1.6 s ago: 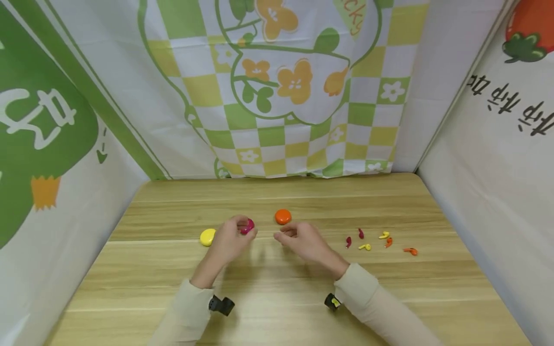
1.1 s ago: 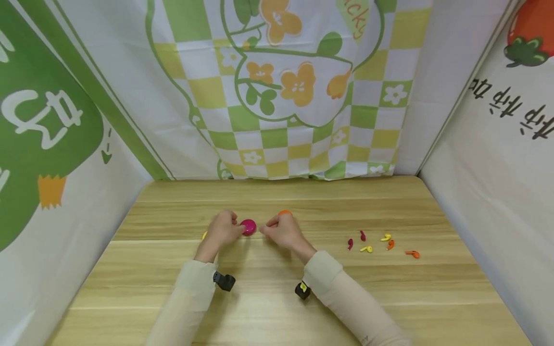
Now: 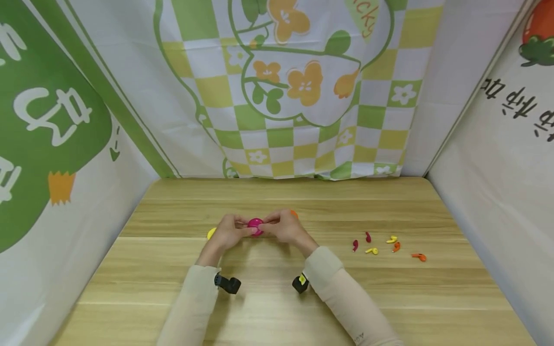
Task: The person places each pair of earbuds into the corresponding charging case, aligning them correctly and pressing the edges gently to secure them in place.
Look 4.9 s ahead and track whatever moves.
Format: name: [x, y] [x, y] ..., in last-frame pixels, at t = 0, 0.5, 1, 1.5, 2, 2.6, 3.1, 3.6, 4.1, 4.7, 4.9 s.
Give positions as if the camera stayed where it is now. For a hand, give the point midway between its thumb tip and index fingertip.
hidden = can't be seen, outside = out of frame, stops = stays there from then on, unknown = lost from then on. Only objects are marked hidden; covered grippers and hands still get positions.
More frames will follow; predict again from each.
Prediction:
magenta charging case: [255, 227] [268, 231] [282, 239] [283, 241] [286, 240] [288, 238] [290, 240] stops
magenta earbud: [355, 245] [355, 245] [355, 245] [355, 245] [355, 245] [355, 245] [355, 245] [355, 246] [352, 247] [335, 232] [328, 228]
left hand: [248, 225] [262, 230] [276, 237] [277, 240] [280, 241] [278, 241] [281, 242] stops
right hand: [253, 224] [266, 229] [279, 237] [279, 239] [282, 233] [297, 225] [339, 230] [347, 242] [344, 242] [329, 228] [321, 224]

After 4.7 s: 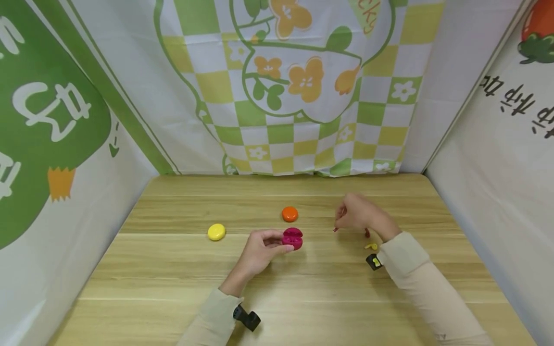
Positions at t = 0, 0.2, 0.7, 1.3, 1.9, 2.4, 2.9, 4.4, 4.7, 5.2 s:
magenta earbud: [336, 228] [329, 224] [307, 222] hidden hidden hidden hidden hidden hidden hidden
right hand: [329, 224] [321, 220] [300, 218] [284, 229] [280, 232] [278, 233] [279, 235] [358, 234] stops

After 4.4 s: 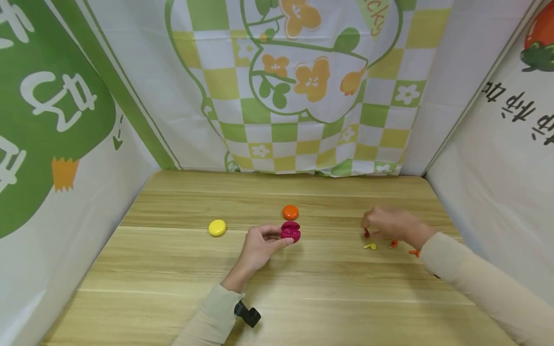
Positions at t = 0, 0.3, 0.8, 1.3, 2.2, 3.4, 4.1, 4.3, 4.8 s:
magenta earbud: [366, 233] [366, 233] [366, 235] [365, 233] [346, 209] [297, 225] [296, 230] [295, 231] hidden
right hand: [359, 234] [361, 235] [361, 235] [358, 234] [337, 207] [289, 222] stops

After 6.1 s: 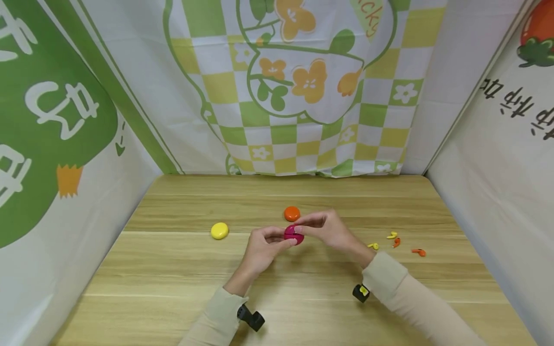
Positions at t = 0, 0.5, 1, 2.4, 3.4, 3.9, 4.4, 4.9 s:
magenta charging case: [293, 235] [293, 232] [306, 210] [326, 215] hidden hidden hidden hidden
orange charging case: [292, 213] [292, 213] [292, 213] [292, 213] [292, 213] [292, 213] [291, 201] [296, 207]
left hand: [286, 235] [286, 233] [297, 211] [315, 214] [279, 213] [281, 215] [281, 200] [286, 202]
right hand: [287, 226] [289, 227] [303, 207] [324, 211] [290, 207] [288, 208] [287, 202] [291, 214]

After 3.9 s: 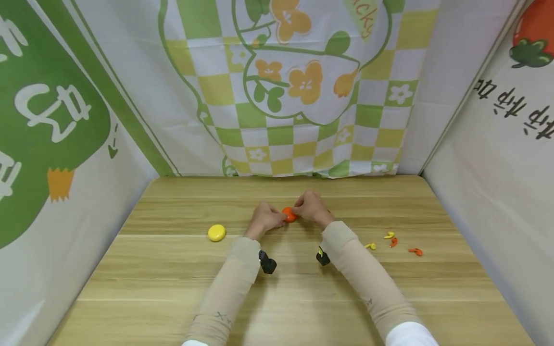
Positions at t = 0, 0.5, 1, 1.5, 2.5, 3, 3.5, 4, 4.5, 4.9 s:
orange charging case: [289, 214] [288, 202] [294, 208] [300, 226] [302, 234] [305, 235] stops
left hand: [279, 216] [278, 201] [283, 203] [288, 222] [294, 235] stops
right hand: [285, 209] [284, 203] [288, 215] [291, 231] [300, 226] [300, 228] [303, 224] [308, 223] [349, 218] [374, 226]

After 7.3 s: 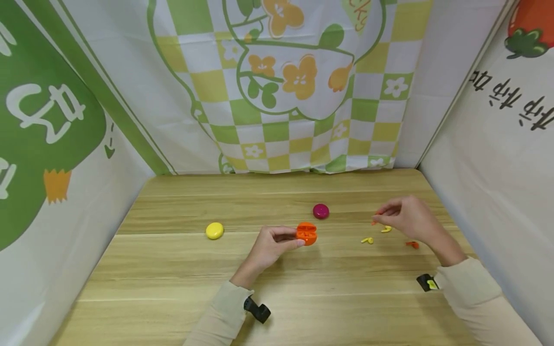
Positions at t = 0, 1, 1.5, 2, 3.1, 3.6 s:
orange earbud: [375, 219] [339, 222] [313, 222] [300, 228] [300, 232] hidden
right hand: [365, 218] [329, 222] [307, 223] [295, 227] stops

